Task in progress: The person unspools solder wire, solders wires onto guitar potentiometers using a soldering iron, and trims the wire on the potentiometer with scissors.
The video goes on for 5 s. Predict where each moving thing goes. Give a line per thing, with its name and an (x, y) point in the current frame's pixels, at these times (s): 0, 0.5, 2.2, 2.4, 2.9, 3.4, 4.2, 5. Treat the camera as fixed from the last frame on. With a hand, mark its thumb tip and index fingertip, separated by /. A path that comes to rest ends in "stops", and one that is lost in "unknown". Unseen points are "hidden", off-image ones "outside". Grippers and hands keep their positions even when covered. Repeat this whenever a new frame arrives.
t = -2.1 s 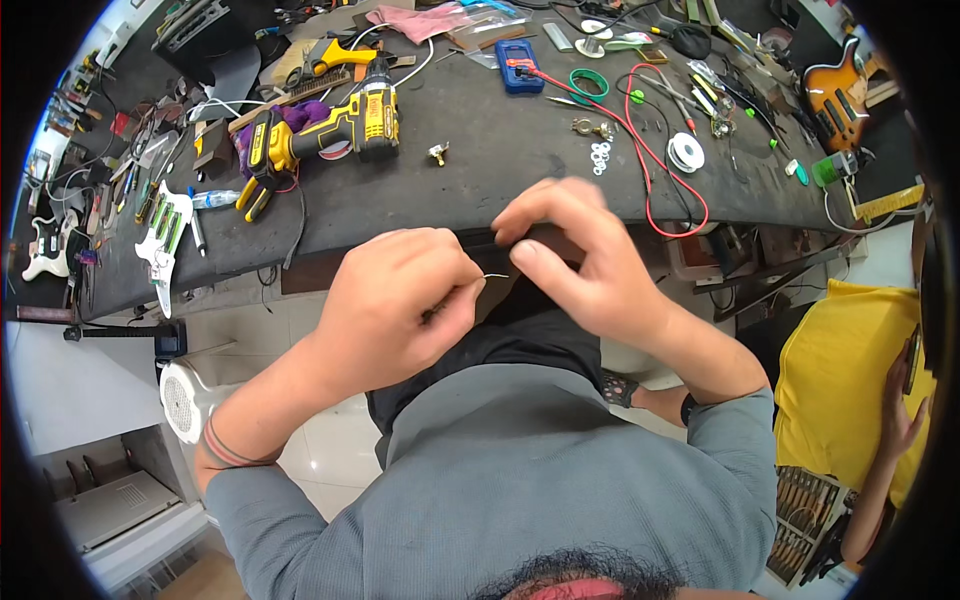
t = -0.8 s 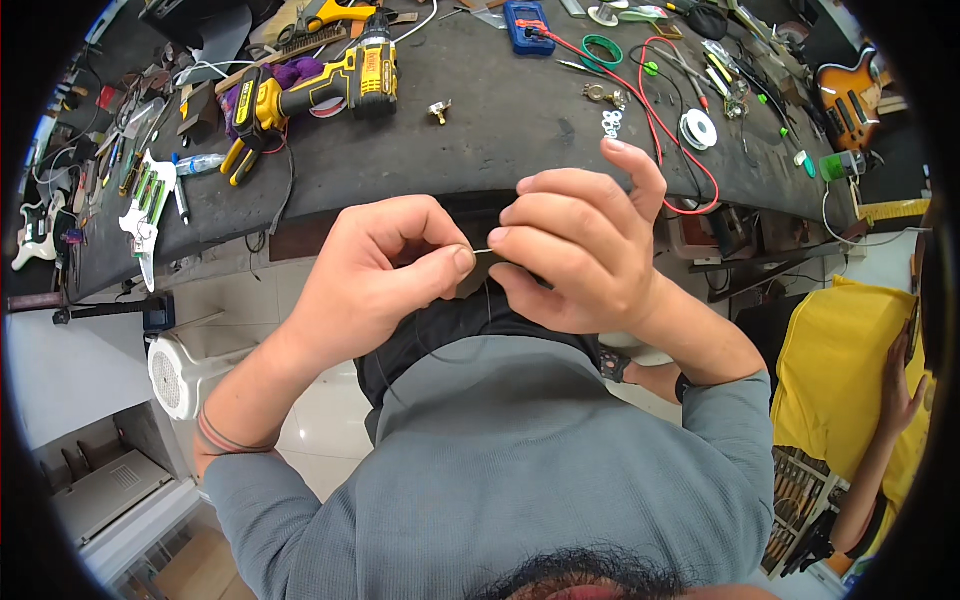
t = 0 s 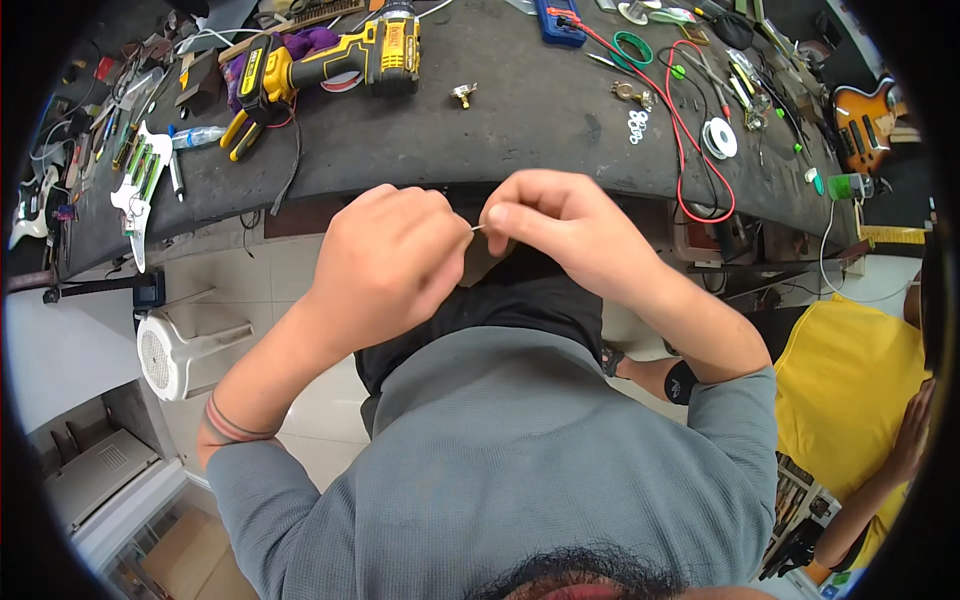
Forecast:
long thin black wire: (475, 228) (431, 334) hidden (507, 88) (588, 116) (585, 121) (518, 100) (518, 100)
white wire spool: (718, 139) (718, 139) (718, 139) (718, 139) (718, 139) (722, 139) (676, 201) (535, 184)
left hand: (448, 248)/(449, 241) (458, 251)/(453, 266) unknown
right hand: (491, 214)/(488, 229) (485, 246)/(492, 248) (751, 176)/(755, 169) (732, 190)/(737, 184) (733, 185)/(736, 179) (723, 149)/(734, 124) (705, 248)/(741, 194) (664, 207)/(648, 209)

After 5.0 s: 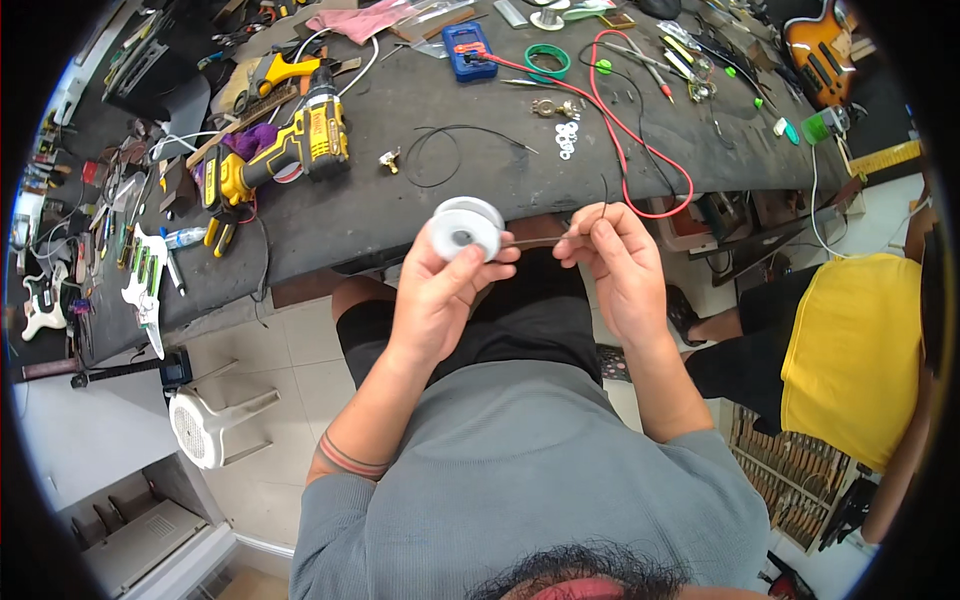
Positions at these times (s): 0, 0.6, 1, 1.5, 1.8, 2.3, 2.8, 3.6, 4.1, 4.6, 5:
white wire spool: (466, 232) (486, 292) (508, 317) (490, 301) (471, 278) hidden hidden (502, 179) stops
small black-handled scissors: hidden hidden hidden hidden hidden hidden hidden hidden hidden (216, 83) (477, 401)
left hand: (470, 244)/(481, 218) (513, 291)/(488, 264) (540, 305)/(540, 311) (521, 286)/(520, 292) (500, 272)/(494, 271) (511, 253)/(510, 244) (551, 221)/(548, 210) (161, 149)/(160, 138) (251, 98)/(239, 94) (217, 111)/(216, 78) (453, 401)/(471, 390)
right hand: (601, 219)/(586, 226) (632, 210)/(623, 221) (598, 222)/(590, 229) (603, 216)/(595, 221) (628, 210)/(618, 213) (562, 263)/(550, 228) (565, 217)/(568, 216) (556, 198)/(563, 203) stops

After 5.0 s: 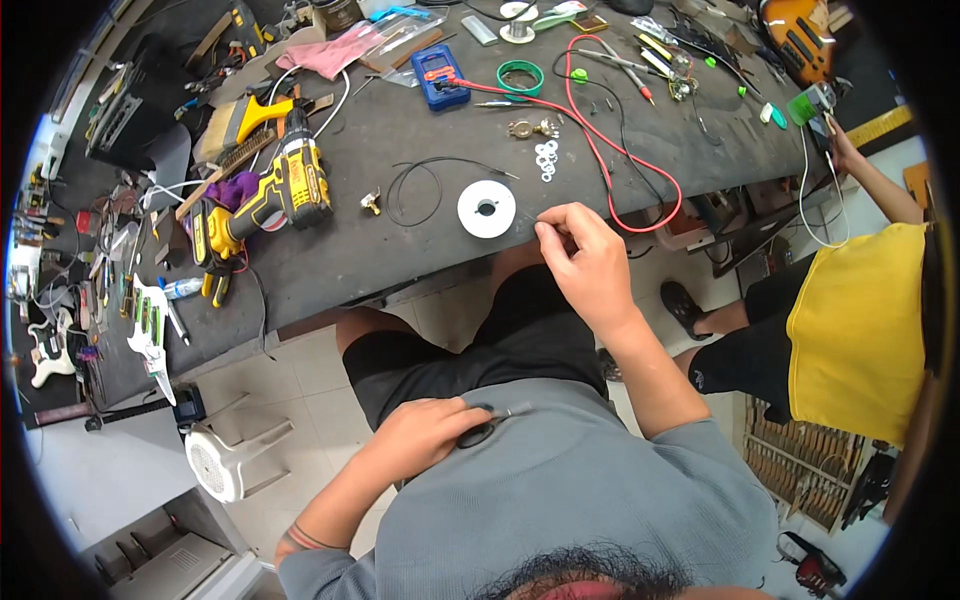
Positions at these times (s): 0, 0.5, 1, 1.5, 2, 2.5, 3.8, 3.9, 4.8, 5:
white wire spool: (486, 208) (486, 208) (486, 208) (486, 208) (523, 193) (638, 110) stops
small black-handled scissors: (483, 426) (475, 414) (511, 270) (510, 274) (440, 344) (462, 338) (473, 319) (473, 320) (468, 324) (467, 325)
left hand: (460, 427)/(476, 416) (476, 431)/(492, 402) (526, 283)/(526, 279) (519, 299)/(519, 273) (453, 370)/(458, 333) (483, 364)/(473, 315) (468, 351)/(472, 304) (465, 352)/(471, 304) (451, 347)/(465, 302) (451, 346)/(464, 302)
right hand: (544, 227)/(550, 224) (543, 226)/(551, 224) (547, 230)/(551, 227) (551, 234)/(555, 223) (537, 222)/(544, 195) (616, 156)/(620, 147) (484, 297)/(493, 297) (483, 298)/(492, 298) (485, 304)/(485, 304) (484, 305)/(483, 304)

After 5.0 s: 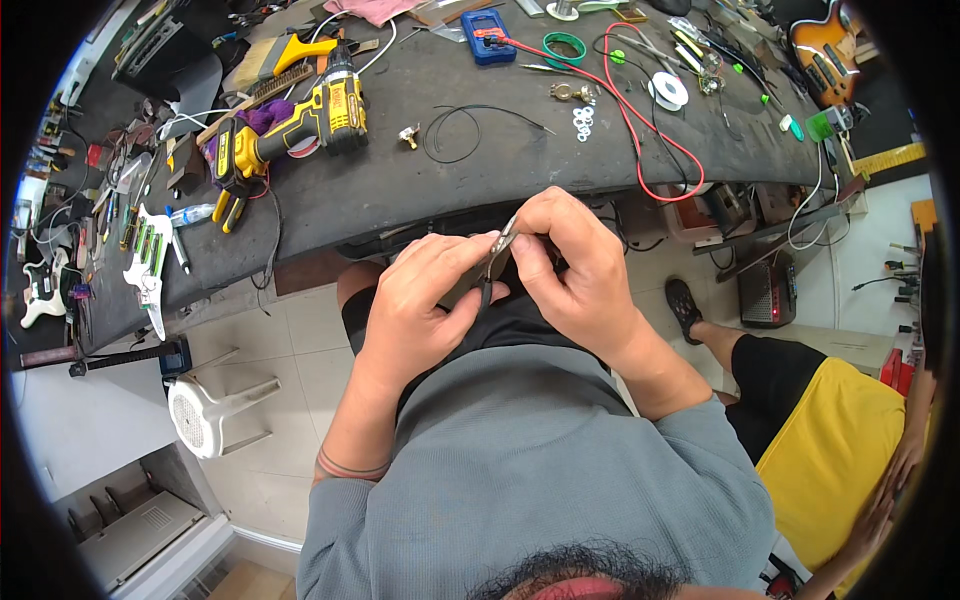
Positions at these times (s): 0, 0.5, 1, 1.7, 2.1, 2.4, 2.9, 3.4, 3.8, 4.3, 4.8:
long thin black wire: (465, 127) (465, 127) (465, 127) (465, 127) (465, 127) (465, 127) (465, 127) (465, 127) (519, 116) (541, 92) (510, 163)
small black-handled scissors: (494, 261) (467, 268) (491, 263) (453, 267) (303, 178) (254, 62) hidden hidden hidden hidden hidden
cut piece of black wire: hidden (507, 235) (509, 240) (506, 243) (527, 223) (527, 203) (528, 174) (563, 167) (556, 139) (543, 97) (520, 172)
left hand: (472, 285)/(497, 234) (484, 302)/(480, 240) (483, 292)/(494, 240) (473, 299)/(464, 242) (324, 174)/(303, 129) (279, 65)/(258, 57) (518, 184)/(522, 154) (508, 149)/(508, 144) (509, 95)/(508, 89) (534, 81)/(532, 84) (504, 171)/(501, 180)
right hand: (518, 236)/(519, 233) (520, 238)/(522, 231) (519, 239)/(519, 234) (523, 242)/(521, 235) (535, 228)/(539, 227) (560, 221)/(554, 216) (537, 186)/(534, 182) (563, 178)/(571, 169) (539, 131)/(548, 122) (559, 95)/(573, 85) (554, 176)/(551, 156)

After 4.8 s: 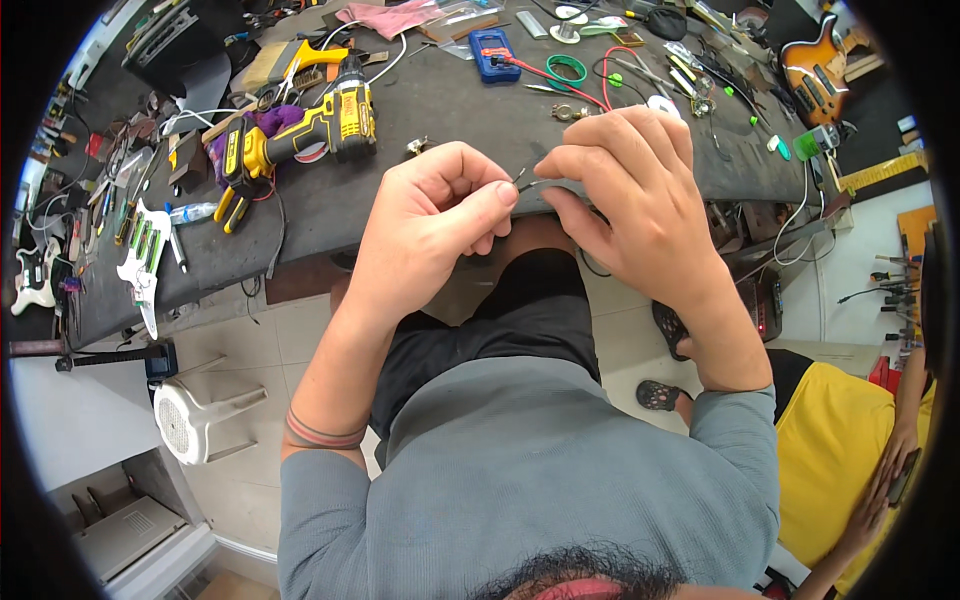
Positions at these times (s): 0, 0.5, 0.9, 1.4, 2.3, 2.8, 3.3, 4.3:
long thin black wire: (519, 177) (449, 159) (456, 163) (456, 165) (466, 174) (464, 193) stops
cut piece of black wire: (528, 186) (525, 212) (527, 220) (526, 221) (529, 238) (525, 256) (520, 273) (523, 275)
left hand: (515, 184)/(510, 193) (512, 209)/(506, 215) (520, 221)/(517, 226) (519, 224)/(520, 228) (516, 244)/(520, 238) (493, 283)/(520, 266) (508, 273)/(511, 276) (505, 280)/(503, 281)
right hand: (559, 191)/(559, 172) (549, 207)/(554, 198) (552, 212)/(555, 204) (548, 218)/(549, 208) (548, 238)/(553, 224) (527, 267)/(521, 278) (538, 266)/(538, 261) (537, 269)/(541, 261)

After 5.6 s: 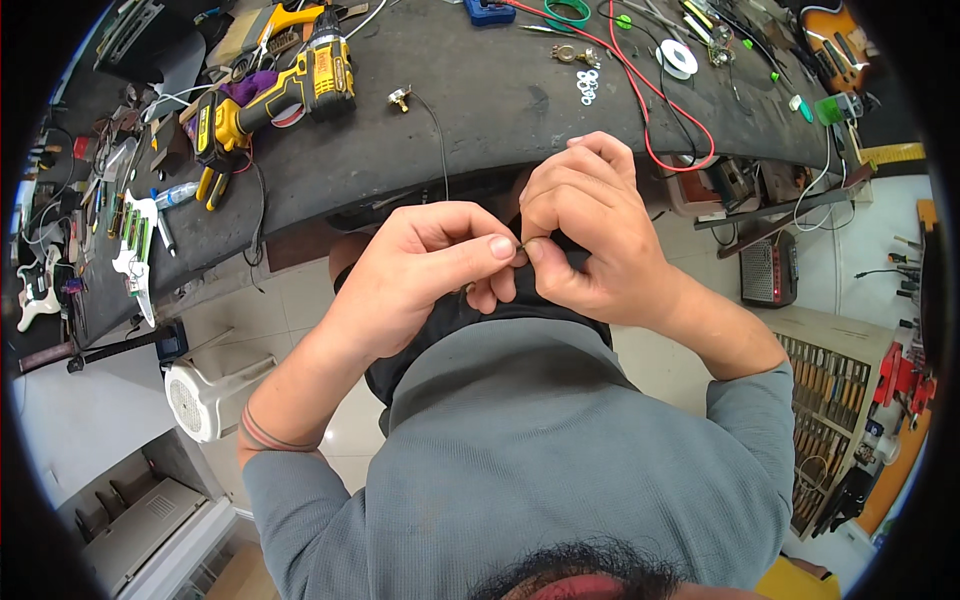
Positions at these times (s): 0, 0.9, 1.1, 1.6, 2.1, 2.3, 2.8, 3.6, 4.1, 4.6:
long thin black wire: (442, 154) (297, 244) (188, 305) (113, 323) (105, 167) (106, 186) (70, 317) (398, 43) (405, 46) (412, 46)
cut piece of black wire: (521, 247) (265, 248) (184, 316) (114, 325) (96, 167) (96, 185) (62, 314) hidden hidden hidden
small metal potentiometer: (399, 99) (399, 99) (399, 99) (427, 95) (470, 67) (469, 67) (468, 65) (483, 94) stops
left hand: (499, 241)/(513, 249) (205, 241)/(216, 232) (125, 339)/(127, 338) (84, 343)/(84, 322) (68, 154)/(76, 140) (64, 172)/(72, 156) (32, 307)/(33, 290) (440, 116)/(442, 108) (441, 122)/(441, 114) (430, 121)/(433, 109)
right hand: (540, 240)/(545, 235) (514, 168)/(502, 134) (464, 124)/(444, 95) (440, 99)/(429, 84) (456, 76)/(459, 56) (460, 77)/(457, 55) (469, 79)/(463, 55) (482, 113)/(488, 94) stops

